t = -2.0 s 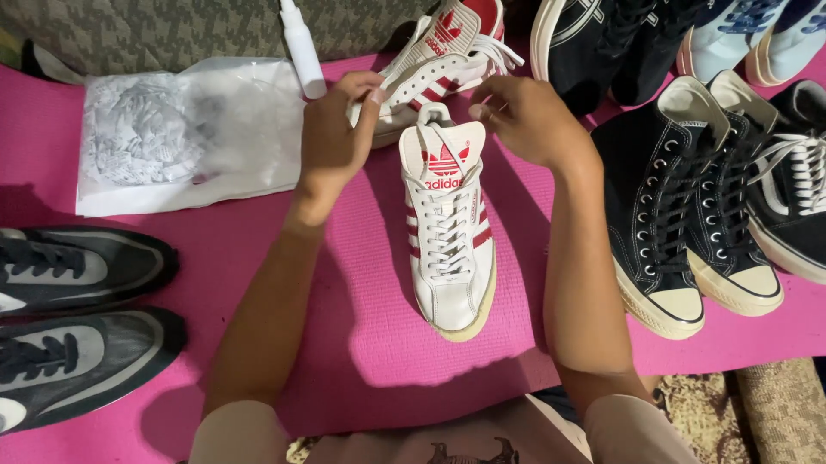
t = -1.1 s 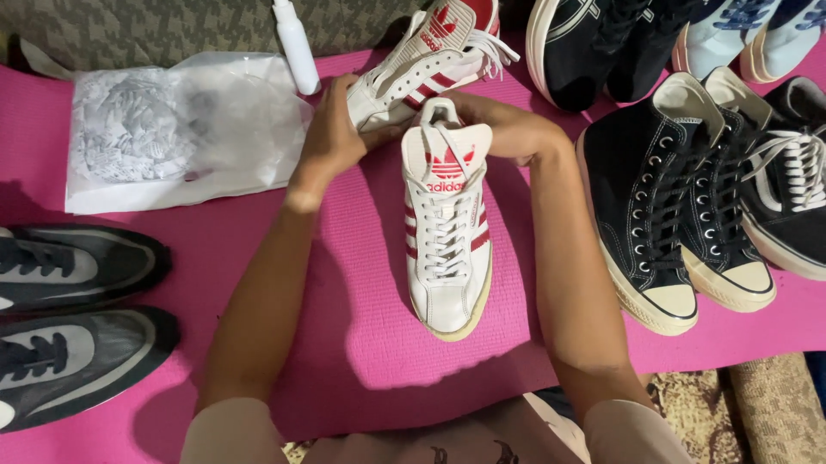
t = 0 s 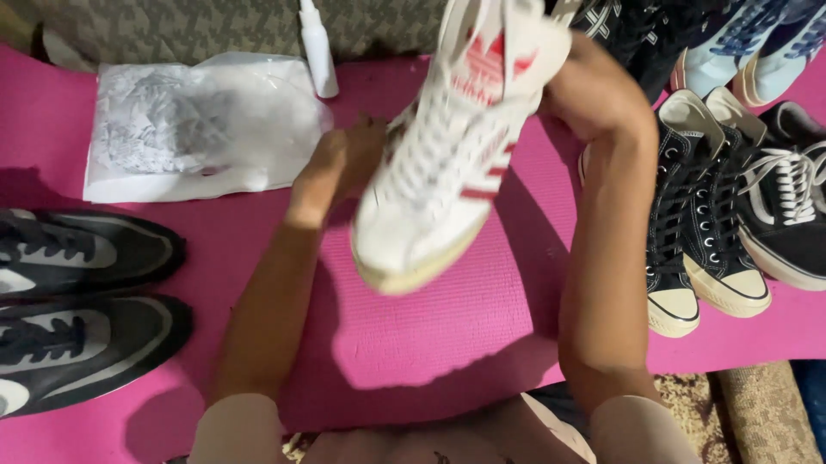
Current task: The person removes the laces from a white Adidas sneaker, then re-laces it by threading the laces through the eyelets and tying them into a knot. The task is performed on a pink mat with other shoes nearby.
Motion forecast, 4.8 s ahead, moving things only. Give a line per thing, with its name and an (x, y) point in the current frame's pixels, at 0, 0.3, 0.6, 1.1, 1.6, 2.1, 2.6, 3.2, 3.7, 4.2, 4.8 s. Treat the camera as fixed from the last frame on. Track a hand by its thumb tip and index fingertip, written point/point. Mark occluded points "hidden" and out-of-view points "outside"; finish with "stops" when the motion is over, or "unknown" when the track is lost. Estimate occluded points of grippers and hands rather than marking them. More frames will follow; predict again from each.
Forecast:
laced white Adidas sneaker with red stripes: (449, 144) (430, 38) (425, 42) (423, 95) (421, 93) (427, 92) (425, 89) (433, 82) stops
unlaced white Adidas sneaker with red stripes: (398, 131) (431, 164) (448, 197) (450, 212) (445, 213) (441, 213) (441, 213) (440, 218) (393, 260) (395, 254) (393, 249)
white shoelace: (513, 128) (515, 145) (533, 189) (533, 210) (531, 210) (526, 211) (526, 211) (524, 209) (462, 202) (461, 201) (478, 194)
red insole: (499, 85) (500, 100) (526, 143) (527, 162) (523, 164) (517, 167) (517, 167) (514, 169) (427, 177) (430, 168) (423, 165)
left hand: (359, 146)/(359, 138) (398, 236)/(396, 152) (400, 270)/(398, 177) (396, 278)/(396, 196) (421, 236)/(411, 187) (390, 157)/(359, 100) (391, 136)/(362, 94) (412, 182)/(388, 196) (379, 191)/(374, 205) (391, 116)/(408, 127) (406, 120)/(420, 127)
right hand: (505, 79)/(488, 61) outside outside (479, 48)/(481, 58) (481, 50)/(478, 47) (492, 57)/(494, 47) (491, 62)/(489, 70) (503, 134)/(491, 139) (422, 146)/(421, 141) (467, 219)/(477, 177) (473, 187)/(464, 177)

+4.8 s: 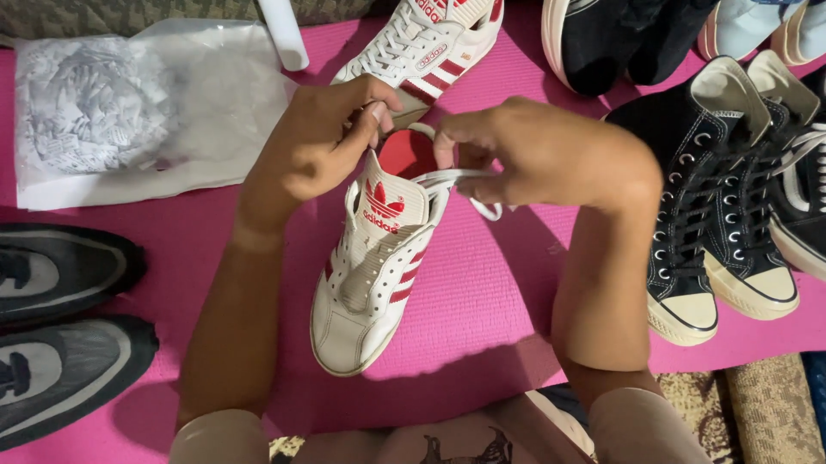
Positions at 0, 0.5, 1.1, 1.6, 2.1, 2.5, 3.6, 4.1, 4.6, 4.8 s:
white shoelace: (471, 186) (488, 118) (491, 257) stops
red insole: (407, 153) (405, 156) (407, 157) (410, 159) (413, 158) (421, 154) (387, 199) (391, 201) (405, 205) (398, 208)
left hand: (378, 109)/(397, 116) (386, 114)/(399, 121) (393, 118)/(398, 126) (396, 131)/(398, 120) (398, 131)/(399, 117) (406, 218)/(404, 197) (388, 328)/(367, 310) (408, 366)/(360, 334) (351, 330)/(349, 297) (338, 334)/(335, 302)
right hand: (462, 188)/(451, 176) (522, 109)/(490, 101) (526, 165)/(505, 120) (424, 153)/(415, 125) (418, 149)/(418, 133) (421, 146)/(414, 128) (404, 147)/(411, 144) (401, 151)/(389, 138) (411, 173)/(407, 167) (400, 190)/(398, 182)

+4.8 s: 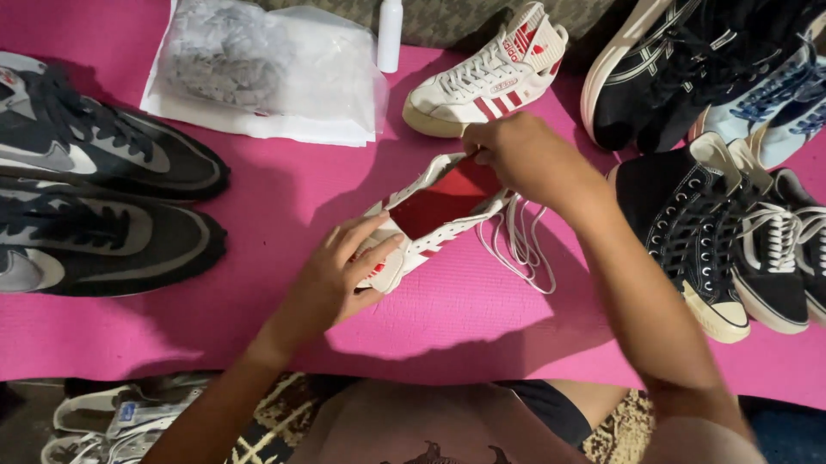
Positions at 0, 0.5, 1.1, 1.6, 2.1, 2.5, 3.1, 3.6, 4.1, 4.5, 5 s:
unlaced white Adidas sneaker with red stripes: (429, 222) (424, 225) (439, 230) stops
red insole: (448, 198) (448, 206) (452, 208) (450, 212) (451, 202) (445, 222) (447, 227) (465, 191) (460, 189) (447, 225) (458, 180)
left hand: (384, 283)/(401, 245) (388, 289)/(404, 259) (444, 310)/(432, 272) (444, 324)/(443, 274) stops
right hand: (475, 170)/(473, 165) (488, 176)/(474, 155) (467, 198)/(488, 194) (470, 162)/(474, 171) (466, 159)/(461, 150) (444, 193)/(456, 172) (431, 245)/(448, 213) (437, 237)/(439, 212) (451, 237)/(441, 234) (453, 209)/(455, 210) (432, 260)/(421, 266)

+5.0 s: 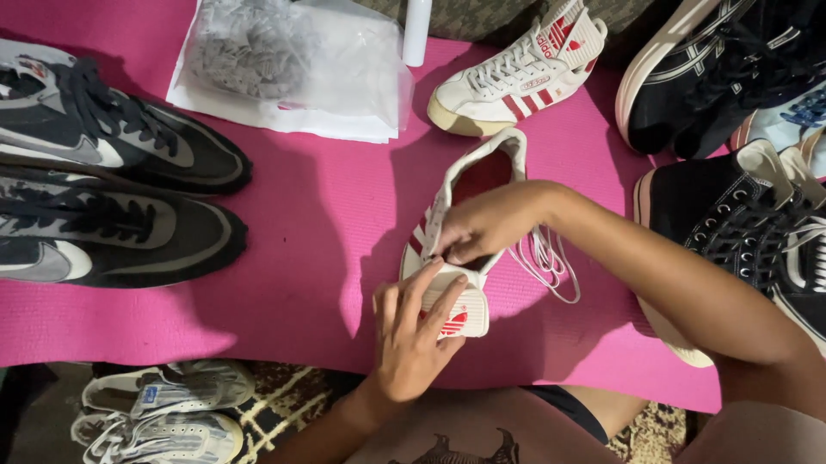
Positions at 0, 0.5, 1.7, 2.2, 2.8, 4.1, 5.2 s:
laced white Adidas sneaker with red stripes: (516, 80) (516, 80) (516, 80) (516, 80) (516, 80) (516, 80) (532, 72)
unlaced white Adidas sneaker with red stripes: (458, 235) (467, 234) (492, 237) (493, 234) (482, 216) stops
left hand: (457, 324)/(461, 280) (463, 257)/(448, 205) (466, 172)/(453, 148) (492, 170)/(496, 164) (485, 141)/(485, 140) (476, 127)/(480, 126) (479, 128)/(482, 131)
right hand: (451, 263)/(439, 268) (506, 254)/(500, 232) (517, 173)/(504, 149) (527, 172)/(514, 159) (514, 197)/(499, 153) (539, 177)/(530, 149) (547, 108)/(568, 76)

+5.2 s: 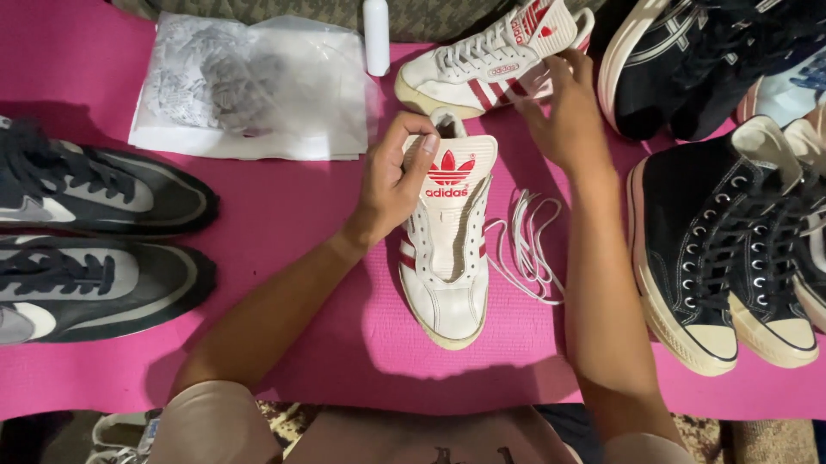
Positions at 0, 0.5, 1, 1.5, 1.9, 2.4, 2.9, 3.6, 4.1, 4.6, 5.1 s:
unlaced white Adidas sneaker with red stripes: (445, 235) (444, 230) (445, 230) (463, 206) (463, 202) (463, 199) (462, 202) (464, 203) (474, 194) stops
white shoelace: (527, 249) (525, 259) (545, 227) stops
left hand: (432, 138)/(436, 140) (429, 139)/(436, 140) (432, 140)/(438, 139) (445, 117)/(448, 107) (428, 129)/(435, 100) (437, 130)/(448, 112) (424, 123)/(438, 103) (425, 176)/(439, 144) (439, 160)/(449, 128) (445, 146)/(454, 133) (444, 158)/(463, 129)
right hand: (519, 102)/(537, 65) (490, 245)/(482, 224) (491, 166)/(477, 135) (482, 183)/(464, 164) (553, 147)/(558, 132) (558, 190)/(550, 167) (556, 184)/(549, 170) (484, 127)/(495, 135) (487, 100)/(499, 120) (507, 88)/(503, 118) (536, 106)/(535, 98)

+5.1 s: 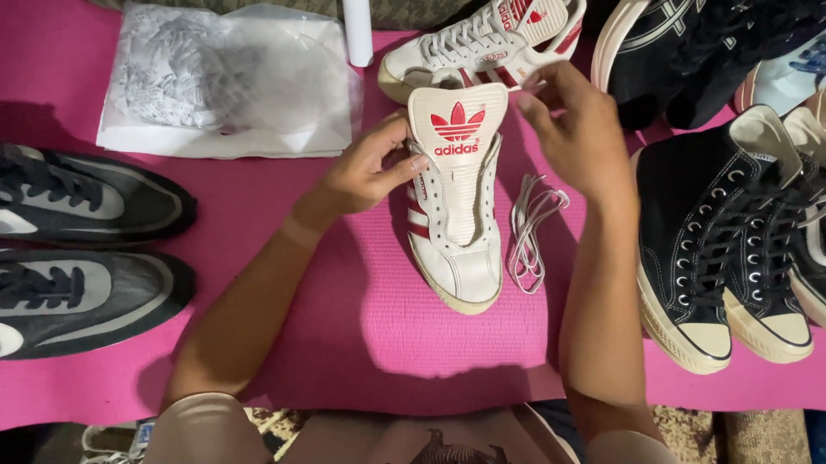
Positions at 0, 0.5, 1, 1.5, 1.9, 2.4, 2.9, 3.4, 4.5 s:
white shoelace: (530, 232) (529, 227) (549, 145) (513, 181) (498, 211) (519, 180) (472, 179) (477, 188) (527, 185)
left hand: (426, 160)/(447, 127) (422, 159)/(429, 103) (366, 94)/(359, 61) (433, 166)/(433, 133) (440, 172)/(434, 145) (425, 156)/(413, 164) (431, 163)/(426, 159) (449, 197)/(444, 185) (437, 201)/(440, 202)
right hand: (523, 101)/(523, 93) (542, 190)/(537, 173) (614, 52)/(639, 53) (514, 135)/(516, 138) (455, 163)/(453, 158) (583, 91)/(575, 77) (461, 180)/(460, 169) (460, 198)/(449, 187) (524, 163)/(526, 139)

